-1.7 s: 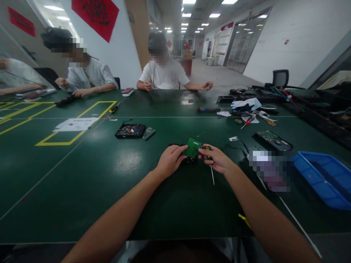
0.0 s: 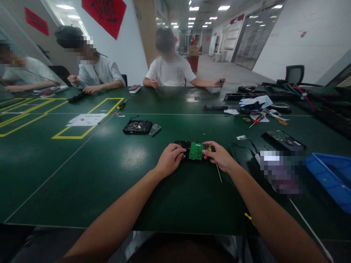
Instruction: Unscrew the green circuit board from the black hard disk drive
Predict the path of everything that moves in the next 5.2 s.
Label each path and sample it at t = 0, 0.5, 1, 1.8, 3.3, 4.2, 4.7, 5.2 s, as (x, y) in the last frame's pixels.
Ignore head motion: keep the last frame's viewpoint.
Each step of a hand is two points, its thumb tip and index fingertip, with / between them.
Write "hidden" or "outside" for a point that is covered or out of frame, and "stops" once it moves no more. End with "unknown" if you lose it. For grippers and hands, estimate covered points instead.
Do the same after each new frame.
green circuit board: (196, 151) (203, 145) (210, 144) (197, 153) stops
yellow and black screwdriver: (214, 157) (220, 152) (224, 153) (216, 158) (216, 157) (212, 155) stops
left hand: (190, 154)/(194, 152) (191, 157)/(195, 154) (196, 164)/(195, 150) (193, 162)/(190, 145) (196, 165)/(201, 159) stops
right hand: (209, 153)/(210, 145) (216, 147)/(218, 140) (223, 142)/(227, 139) (210, 154)/(212, 147) (208, 159)/(211, 149) (208, 164)/(211, 148) stops

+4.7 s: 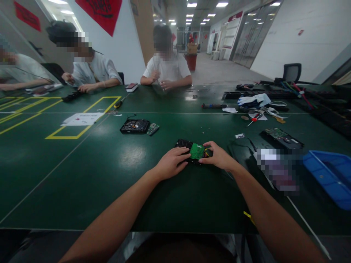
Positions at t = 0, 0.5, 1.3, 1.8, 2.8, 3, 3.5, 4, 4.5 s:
left hand: (194, 164)/(199, 156) (194, 164)/(199, 157) (194, 164)/(199, 157) (194, 164)/(199, 156) (201, 167)/(206, 156) (201, 167)/(205, 155) (199, 165)/(202, 156) (190, 158)/(194, 151) (206, 170)/(208, 158)
right hand: (207, 161)/(210, 147) (207, 161)/(210, 147) (207, 161)/(210, 147) (207, 161)/(211, 147) (207, 154)/(210, 147) (208, 153)/(210, 147) (208, 154)/(211, 149) (207, 155)/(214, 154) (208, 153)/(210, 153)

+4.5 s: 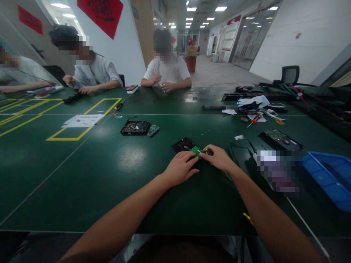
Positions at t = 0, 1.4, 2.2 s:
green circuit board: (195, 153) (184, 149) (185, 149)
black hard disk drive: (187, 150) (181, 143) (182, 143)
yellow and black screwdriver: (209, 153) (214, 124) (235, 138)
left hand: (206, 172)/(208, 159) (191, 158)/(195, 153) (191, 158)/(196, 152)
right hand: (207, 155)/(210, 154) (221, 113)/(223, 116) (253, 132)/(244, 132)

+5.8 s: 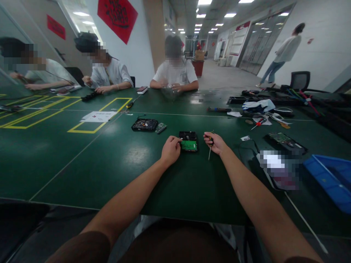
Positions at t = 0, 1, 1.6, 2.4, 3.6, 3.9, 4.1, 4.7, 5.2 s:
green circuit board: (189, 145) (189, 145) (189, 145) (195, 145) (198, 147) stops
black hard disk drive: (189, 141) (189, 142) (194, 147) stops
left hand: (185, 145)/(190, 142) (197, 152)/(192, 140) (201, 158)/(197, 142) (201, 159)/(205, 160) (200, 159)/(204, 156) stops

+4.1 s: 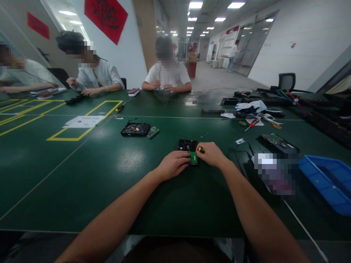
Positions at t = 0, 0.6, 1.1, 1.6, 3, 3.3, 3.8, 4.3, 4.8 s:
green circuit board: (192, 158) (190, 158) (189, 158) (188, 158) (187, 159) (187, 159) (195, 155) (204, 140) (199, 131)
yellow and black screwdriver: (202, 150) (202, 151) (201, 153) (203, 150) (203, 150) (204, 150) (205, 139) (211, 139) (214, 137)
left hand: (194, 166)/(199, 162) (194, 166)/(199, 162) (194, 166)/(199, 162) (194, 166)/(199, 162) (194, 166)/(199, 163) (194, 166)/(198, 162) (196, 167)/(200, 159) (196, 165)/(198, 147) (196, 164)/(196, 145)
right hand: (204, 152)/(205, 153) (204, 153)/(204, 154) (204, 153)/(205, 154) (205, 151)/(206, 152) (204, 152)/(204, 153) (205, 150)/(205, 151) (206, 138)/(204, 135) (212, 141)/(213, 131) (217, 142)/(221, 125)

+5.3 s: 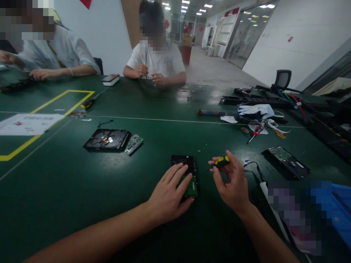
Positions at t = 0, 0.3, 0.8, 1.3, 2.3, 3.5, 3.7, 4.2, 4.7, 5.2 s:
yellow and black screwdriver: (220, 163) (221, 168) (216, 169) (216, 168) (213, 169) (203, 169) (202, 168) (197, 168) (200, 171) (201, 174)
left hand: (197, 198)/(200, 175) (195, 201)/(201, 186) (194, 199)/(201, 188) (194, 199)/(201, 188) (194, 199)/(200, 188) (200, 201)/(201, 189) (201, 200)/(202, 190) (200, 199)/(202, 193) (200, 201)/(203, 190) (194, 203)/(190, 175)
right hand: (222, 171)/(234, 152) (222, 173)/(240, 157) (217, 175)/(231, 158) (217, 174)/(231, 157) (215, 176)/(226, 159) (218, 163)/(209, 162) (212, 160)/(211, 161) (204, 163)/(201, 163) (210, 162)/(206, 160) (214, 166)/(210, 168)

